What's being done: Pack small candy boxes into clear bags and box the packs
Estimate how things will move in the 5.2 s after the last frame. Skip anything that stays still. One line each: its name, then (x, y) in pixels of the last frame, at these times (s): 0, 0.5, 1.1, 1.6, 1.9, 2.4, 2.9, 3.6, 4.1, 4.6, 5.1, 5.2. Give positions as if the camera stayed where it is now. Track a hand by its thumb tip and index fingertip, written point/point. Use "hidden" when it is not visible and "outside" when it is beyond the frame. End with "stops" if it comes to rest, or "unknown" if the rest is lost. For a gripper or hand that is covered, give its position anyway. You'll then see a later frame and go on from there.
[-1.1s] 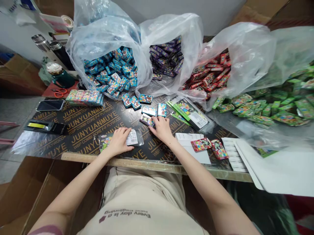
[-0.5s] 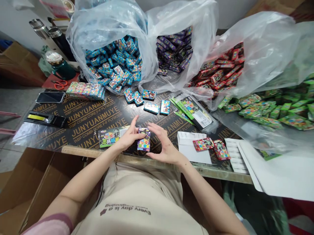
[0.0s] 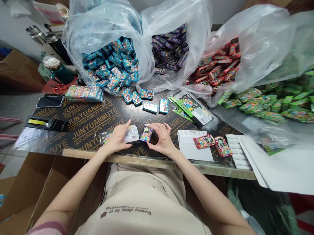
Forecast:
clear bag with printed card: (120, 136) (128, 134) (131, 135) (130, 134) (130, 136) (127, 137) (127, 137) (135, 140) stops
red candy box: hidden hidden hidden hidden (183, 100) (157, 144) (152, 142) (156, 141) hidden hidden hidden hidden
red candy box: hidden hidden hidden hidden (175, 98) (153, 118) stops
red candy box: hidden hidden hidden hidden (188, 88) (177, 108) stops
green candy box: hidden hidden hidden hidden hidden hidden hidden hidden hidden (260, 105) (172, 115) (164, 119)
left hand: (130, 144)/(131, 120) (137, 142)/(136, 117) (139, 141)/(143, 124) (139, 142)/(144, 125) (139, 142)/(144, 125) (156, 129)/(157, 127) (150, 134)/(147, 128) (142, 149)/(144, 124) (143, 144)/(143, 123) (144, 144)/(146, 127) (177, 115)/(173, 115) (169, 114)/(168, 118)
right hand: (149, 141)/(148, 127) (149, 140)/(150, 120) (195, 70)/(216, 55) (207, 68)/(208, 67) (182, 99)/(183, 96) (153, 133)/(145, 143) (153, 151)/(152, 130) (151, 152)/(155, 128) (230, 105)/(252, 98) (248, 110)/(272, 105) (170, 127)/(180, 112) (165, 132)/(180, 111)

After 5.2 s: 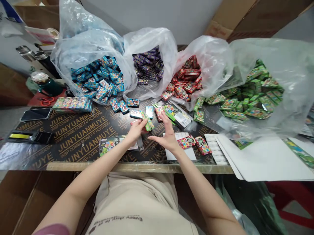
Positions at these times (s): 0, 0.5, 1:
green candy box: (147, 123) (149, 135) (142, 144)
green candy box: (151, 125) (143, 126) (143, 126)
left hand: (149, 119)/(150, 122) (135, 145)/(135, 131) (129, 154)/(130, 129)
right hand: (148, 136)/(158, 115) (148, 143)/(154, 124) (143, 153)/(143, 133)

